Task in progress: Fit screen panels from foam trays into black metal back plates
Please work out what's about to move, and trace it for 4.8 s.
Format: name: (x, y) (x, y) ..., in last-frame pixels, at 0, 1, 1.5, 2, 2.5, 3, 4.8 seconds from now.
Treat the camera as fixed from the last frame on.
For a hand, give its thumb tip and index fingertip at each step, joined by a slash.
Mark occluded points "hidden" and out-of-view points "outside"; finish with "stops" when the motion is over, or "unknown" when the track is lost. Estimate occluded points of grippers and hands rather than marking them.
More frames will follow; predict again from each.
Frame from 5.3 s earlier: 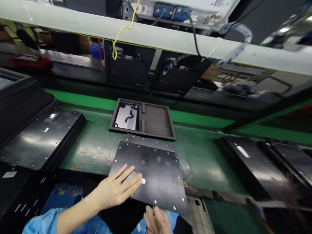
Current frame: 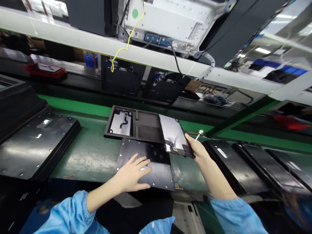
black metal back plate with torn sticker: (37, 144) (37, 144) (40, 141) (69, 148) (150, 166) (153, 165) (154, 157)
screen panel with black face and silver back: (175, 135) (148, 127) stops
small metal pry tool: (198, 136) (170, 146) (178, 154) (185, 161) (191, 168) (203, 185) hidden
left hand: (150, 188)/(152, 169) (145, 179)/(147, 167) (63, 149)/(50, 135) (49, 170)/(70, 150) (137, 176)/(144, 172) (151, 169)/(148, 152) (155, 169)/(164, 166)
right hand: (179, 129)/(179, 135) (167, 148)/(166, 149) unknown

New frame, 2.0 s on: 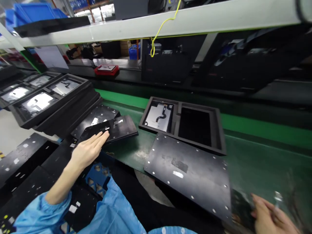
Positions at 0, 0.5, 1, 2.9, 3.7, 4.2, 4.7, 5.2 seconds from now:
black metal back plate with torn sticker: (108, 132) (187, 176) (194, 175) (196, 166) (198, 166) (185, 170) (188, 175) (193, 174)
small metal pry tool: (264, 192) (281, 209) outside hidden hidden hidden (226, 119) (278, 165)
left hand: (97, 145)/(110, 133) (167, 179)/(178, 179) (190, 179)/(189, 156) (196, 181)/(214, 184) (197, 182)/(211, 183) (196, 201)/(201, 194) (192, 193)/(192, 182) (169, 169)/(175, 161)

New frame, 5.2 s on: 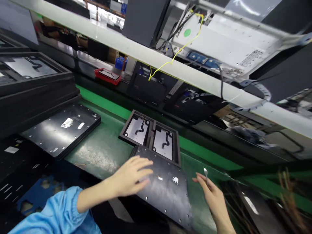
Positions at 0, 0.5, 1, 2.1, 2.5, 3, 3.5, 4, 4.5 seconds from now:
black metal back plate with two white labels: (63, 129) (69, 125) (91, 142) (168, 196) (164, 190) (158, 182) stops
small metal pry tool: (206, 175) (204, 189) (202, 200) (207, 210) (198, 200) (191, 187) (210, 219) (164, 230) (167, 233)
left hand: (146, 181)/(152, 174) (87, 136)/(81, 119) (79, 155)/(102, 147) (156, 185)/(159, 163) (143, 154)/(141, 140) (138, 145)/(139, 142) (144, 146)/(145, 138) (173, 170)/(168, 160) (174, 170)/(168, 159)

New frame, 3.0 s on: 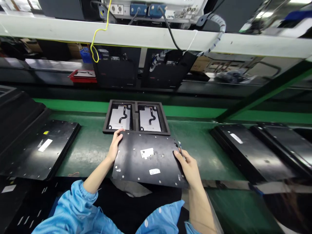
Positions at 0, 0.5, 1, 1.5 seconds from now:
small metal pry tool: (180, 149) (201, 168) (167, 194) (169, 195)
left hand: (121, 135)/(123, 131) (126, 133)/(124, 125) (160, 142)/(155, 134) (160, 142)/(155, 134)
right hand: (175, 152)/(172, 151) (199, 177)/(188, 174) (167, 197)/(160, 195) (168, 199)/(161, 194)

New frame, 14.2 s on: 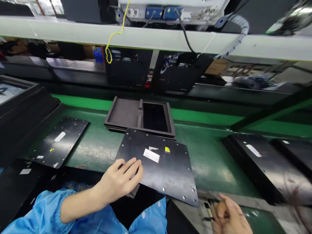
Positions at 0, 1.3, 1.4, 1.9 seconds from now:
black metal back plate with yellow sticker: (157, 164) (152, 158) stops
left hand: (143, 182)/(142, 170) (162, 143)/(155, 135) stops

